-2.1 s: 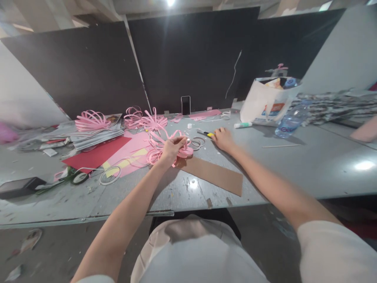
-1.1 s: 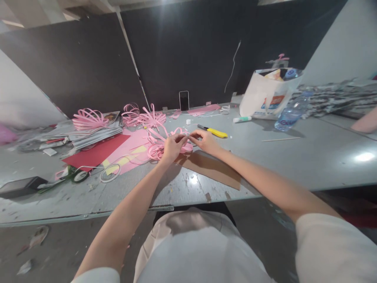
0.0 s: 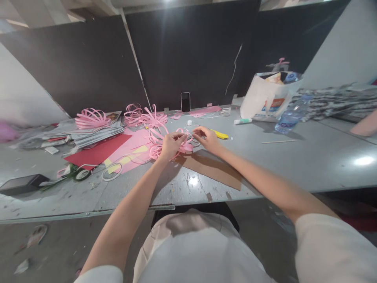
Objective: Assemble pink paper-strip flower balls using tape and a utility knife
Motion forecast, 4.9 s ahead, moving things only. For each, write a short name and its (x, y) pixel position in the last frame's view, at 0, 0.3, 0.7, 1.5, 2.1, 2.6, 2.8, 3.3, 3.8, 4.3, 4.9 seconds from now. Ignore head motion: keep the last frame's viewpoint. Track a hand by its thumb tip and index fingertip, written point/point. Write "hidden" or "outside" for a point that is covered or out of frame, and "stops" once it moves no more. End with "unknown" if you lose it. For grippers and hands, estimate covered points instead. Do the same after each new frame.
pink paper-strip flower ball: (169, 146) (170, 146) (170, 146) (169, 143) (169, 146) (159, 143) (159, 143) (164, 145) (164, 149) (166, 151) (173, 143)
left hand: (187, 135)/(186, 141) (187, 132)/(187, 137) (176, 129)/(178, 132) (182, 139)/(181, 141) (193, 150)/(194, 152) (156, 128)/(160, 125) (165, 140)/(168, 141) (189, 155)/(188, 152) (195, 164)/(198, 149) (193, 163)/(197, 153) (189, 143)/(193, 136)
right hand: (193, 135)/(194, 134) (188, 138)/(190, 133) (189, 136)/(191, 131) (195, 129)/(199, 124) (195, 129)/(201, 123) (195, 129)/(202, 123) (195, 129)/(201, 124) (196, 119)/(204, 116) (188, 112)/(194, 113) (185, 118)/(190, 117) (183, 119)/(188, 117)

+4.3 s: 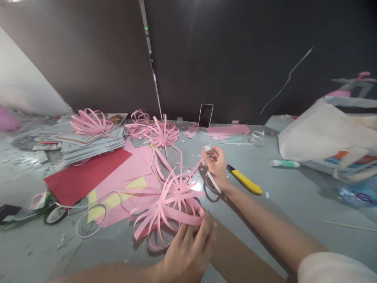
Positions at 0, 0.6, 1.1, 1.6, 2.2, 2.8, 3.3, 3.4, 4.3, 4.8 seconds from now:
pink paper-strip flower ball: (169, 204) (180, 205) (191, 220) (191, 224) stops
left hand: (206, 245)/(215, 225) (208, 252)/(218, 229) (193, 164)/(193, 161) (191, 164)/(190, 165) (192, 166)/(191, 167) (192, 166)/(193, 166) (191, 166)/(192, 166) (192, 165)/(192, 166) stops
right hand: (204, 153)/(210, 149) (201, 157)/(208, 151) (196, 162)/(201, 153) (192, 167)/(196, 156) stops

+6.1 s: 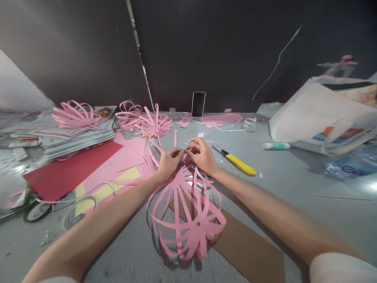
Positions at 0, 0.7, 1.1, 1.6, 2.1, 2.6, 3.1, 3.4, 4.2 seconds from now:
pink paper-strip flower ball: (186, 209) (186, 210) (186, 209) (187, 209) (187, 208) (187, 208) (186, 209) (186, 209) (188, 198)
left hand: (185, 151)/(186, 154) (183, 150)/(183, 154) (183, 149)/(183, 155) (183, 150)/(183, 154) (185, 151)/(185, 152) (186, 151)/(186, 153) (186, 151)/(186, 154) (186, 151)/(186, 154) (181, 146)/(180, 148)
right hand: (185, 151)/(190, 143) (186, 151)/(189, 144) (186, 151)/(190, 143) (185, 151)/(189, 144) (186, 151)/(190, 143) (187, 151)/(189, 143) (187, 151)/(190, 143) (188, 149)/(191, 142) (199, 141)/(199, 134)

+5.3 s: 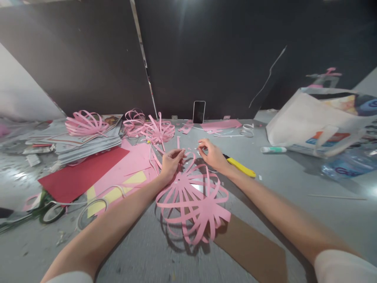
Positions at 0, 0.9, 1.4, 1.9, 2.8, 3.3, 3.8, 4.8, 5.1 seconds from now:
pink paper-strip flower ball: (192, 200) (192, 204) (191, 205) (194, 203) (192, 205) (192, 206) stops
left hand: (185, 150)/(185, 152) (174, 152)/(172, 151) (177, 160)/(177, 155) (178, 165)/(180, 156) (187, 151)/(187, 154) (189, 154)/(189, 156) (190, 155)/(191, 158) (189, 160)/(192, 159) (190, 159)/(193, 160)
right hand: (199, 149)/(198, 143) (196, 151)/(198, 146) (196, 152)/(197, 146) (196, 152)/(197, 147) (198, 150)/(198, 141) (194, 151)/(194, 150) (193, 157)/(192, 153) stops

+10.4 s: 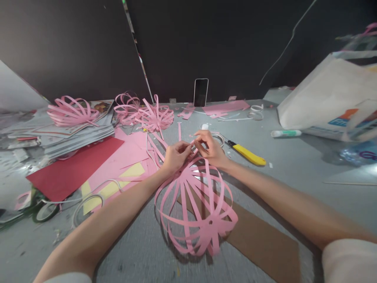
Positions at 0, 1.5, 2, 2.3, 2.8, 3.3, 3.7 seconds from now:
right hand: (195, 143)/(194, 136) (200, 136)/(200, 132) (200, 135)/(197, 133) (198, 136)/(198, 136) (194, 141)/(194, 146) (193, 145)/(192, 147) (193, 145)/(192, 147)

